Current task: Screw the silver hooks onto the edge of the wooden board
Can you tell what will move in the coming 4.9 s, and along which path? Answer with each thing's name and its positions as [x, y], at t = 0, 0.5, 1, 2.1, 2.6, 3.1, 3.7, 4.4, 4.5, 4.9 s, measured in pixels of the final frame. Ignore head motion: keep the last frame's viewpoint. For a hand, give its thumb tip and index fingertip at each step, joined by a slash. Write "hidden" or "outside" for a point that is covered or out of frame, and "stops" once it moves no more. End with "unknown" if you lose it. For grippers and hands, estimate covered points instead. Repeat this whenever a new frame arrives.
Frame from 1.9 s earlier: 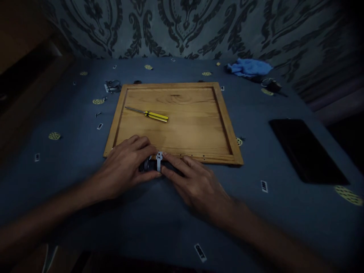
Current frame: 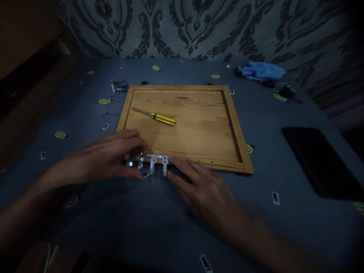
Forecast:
yellow and black screwdriver: [154, 115] [163, 120] [154, 107] [156, 116] stops
left hand: [145, 169]/[148, 153] [159, 119]/[167, 118] [154, 111]/[159, 107] [110, 104]/[115, 106] [106, 113]/[106, 115] [106, 111]/[104, 114] [137, 132]/[136, 134] [145, 131]/[147, 133] [148, 135]/[147, 138] [139, 137]/[145, 140]

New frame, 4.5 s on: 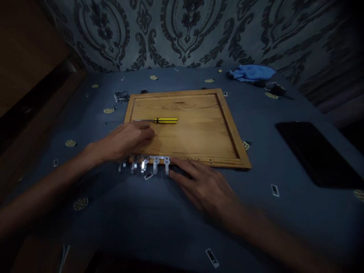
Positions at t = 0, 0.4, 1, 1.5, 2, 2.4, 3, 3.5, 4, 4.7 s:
small screw: hidden hidden hidden [170, 157] [169, 157] [171, 157] [164, 150] [170, 158] [169, 158] hidden
left hand: [149, 138]/[149, 142] [142, 141]/[148, 143] [159, 145]/[158, 145] [166, 158]/[168, 160] [165, 158]/[167, 160] [168, 159]/[167, 158] [164, 153]/[162, 152] [166, 158]/[168, 159] [165, 157]/[168, 160] [153, 116]/[158, 116]

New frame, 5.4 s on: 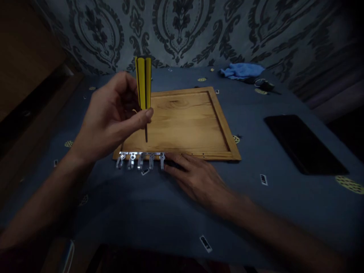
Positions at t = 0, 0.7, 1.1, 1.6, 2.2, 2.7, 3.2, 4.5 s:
yellow and black screwdriver: [144, 97] [153, 126] [154, 128] [156, 130] [151, 134] [152, 133] [152, 153] [157, 178]
silver hook rail: [141, 158] [142, 162] [142, 162] [142, 162] [142, 163] [142, 162] [158, 161] [148, 155]
left hand: [161, 110]/[143, 102] [167, 135]/[153, 121] [165, 134]/[154, 123] [168, 138]/[154, 126] [160, 143]/[153, 132] [161, 142]/[156, 126] [156, 158]/[151, 160] [160, 165]/[158, 163]

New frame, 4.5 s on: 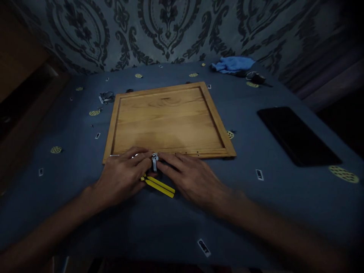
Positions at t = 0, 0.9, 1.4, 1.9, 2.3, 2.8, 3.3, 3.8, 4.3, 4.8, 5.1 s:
yellow and black screwdriver: [149, 181] [143, 175] [62, 91] [129, 133] [134, 134] [135, 135] [134, 134] [134, 134] [136, 135] [137, 132] [137, 131]
silver hook rail: [139, 157] [146, 159] [132, 160] stops
left hand: [152, 167]/[151, 165] [146, 165]/[144, 161] [119, 99]/[100, 113] [146, 146]/[138, 137] [150, 146]/[142, 139] [151, 148]/[144, 140] [155, 147]/[143, 140] [155, 149]/[142, 139] [159, 145]/[146, 140] [160, 143]/[145, 131] [160, 143]/[145, 129]

